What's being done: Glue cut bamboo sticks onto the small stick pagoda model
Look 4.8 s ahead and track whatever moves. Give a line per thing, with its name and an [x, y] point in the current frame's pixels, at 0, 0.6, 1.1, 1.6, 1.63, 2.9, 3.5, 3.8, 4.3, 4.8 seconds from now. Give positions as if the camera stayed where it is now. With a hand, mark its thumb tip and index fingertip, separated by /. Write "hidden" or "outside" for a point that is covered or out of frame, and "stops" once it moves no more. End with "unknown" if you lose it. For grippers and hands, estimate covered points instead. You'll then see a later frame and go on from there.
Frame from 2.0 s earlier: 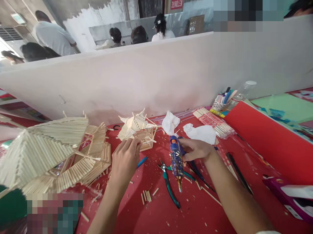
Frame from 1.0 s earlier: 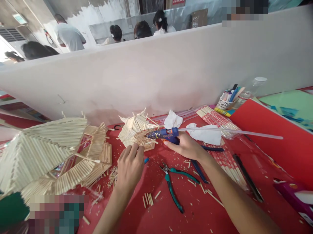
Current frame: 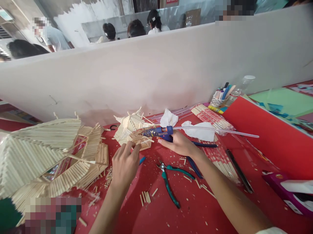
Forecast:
blue hot glue gun: [159, 132] [161, 132] [163, 131] [163, 134] [163, 134] [162, 135] [158, 141] [157, 142] stops
left hand: [132, 150]/[139, 149] [128, 150]/[133, 144] [135, 147]/[137, 144] [135, 148]/[137, 148] [135, 148]/[136, 148] [136, 146]/[137, 150] [129, 149]/[132, 151] [128, 151]/[131, 155] stops
right hand: [158, 140]/[157, 140] [160, 139]/[158, 139] [161, 139]/[159, 138] [161, 140]/[160, 141] [161, 140]/[160, 141] [160, 140]/[160, 140] [155, 145]/[161, 145] [154, 146]/[162, 146] [155, 145]/[164, 147] [154, 149]/[163, 148]

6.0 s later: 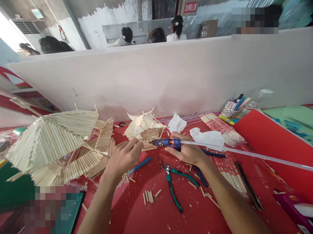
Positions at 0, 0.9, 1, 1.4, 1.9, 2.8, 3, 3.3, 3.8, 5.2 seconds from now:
blue hot glue gun: [169, 143] [169, 141] [169, 143] [164, 151] [162, 150] [169, 143] stops
left hand: [138, 144]/[140, 148] [140, 146]/[142, 148] [143, 147]/[145, 149] [180, 179]/[180, 180] [179, 178]/[183, 175] [138, 147]/[140, 151] [138, 146]/[140, 150] [141, 146]/[142, 149] [140, 144]/[141, 148] [144, 147]/[145, 152]
right hand: [166, 146]/[174, 148] [166, 146]/[174, 148] [166, 146]/[174, 149] [167, 151]/[170, 155] [169, 150]/[166, 152] [166, 145]/[173, 148] [165, 146]/[172, 149] [165, 145]/[172, 149] [164, 147]/[173, 150] [166, 145]/[173, 147]

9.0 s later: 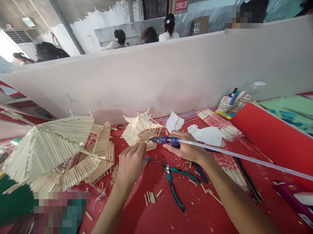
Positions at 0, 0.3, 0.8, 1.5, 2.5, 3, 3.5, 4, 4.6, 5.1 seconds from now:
short cut bamboo stick: [150, 198] [150, 198] [150, 198] [150, 198] [151, 194] [151, 193] [151, 194] [150, 193] [151, 191] [153, 191]
left hand: [142, 148]/[143, 151] [150, 167]/[149, 171] [146, 186]/[154, 184] [146, 185]/[151, 190] [145, 185]/[149, 190] [145, 186]/[149, 190] [144, 186]/[149, 188] [143, 184]/[148, 188] [145, 181]/[148, 187] [145, 185]/[151, 186]

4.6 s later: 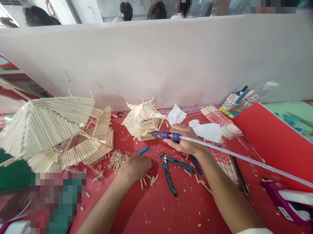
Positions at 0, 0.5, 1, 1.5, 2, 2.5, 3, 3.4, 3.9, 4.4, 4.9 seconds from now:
short cut bamboo stick: [148, 176] [150, 176] [151, 176] [153, 173] [153, 158] [144, 132] [148, 131] stops
left hand: [142, 167]/[144, 173] [142, 171]/[147, 173] [146, 168]/[147, 173] [148, 169]/[149, 172] [148, 156]/[150, 159] [141, 134]/[142, 136] [144, 136]/[146, 138] [145, 137]/[146, 138] [143, 137]/[145, 137] stops

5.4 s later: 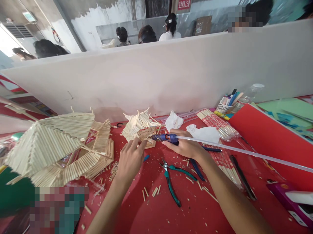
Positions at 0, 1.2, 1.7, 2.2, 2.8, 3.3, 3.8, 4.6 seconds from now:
short cut bamboo stick: [155, 192] [155, 192] hidden hidden hidden hidden [157, 166] [145, 141]
left hand: [141, 147]/[146, 143] [149, 179]/[155, 176] unknown

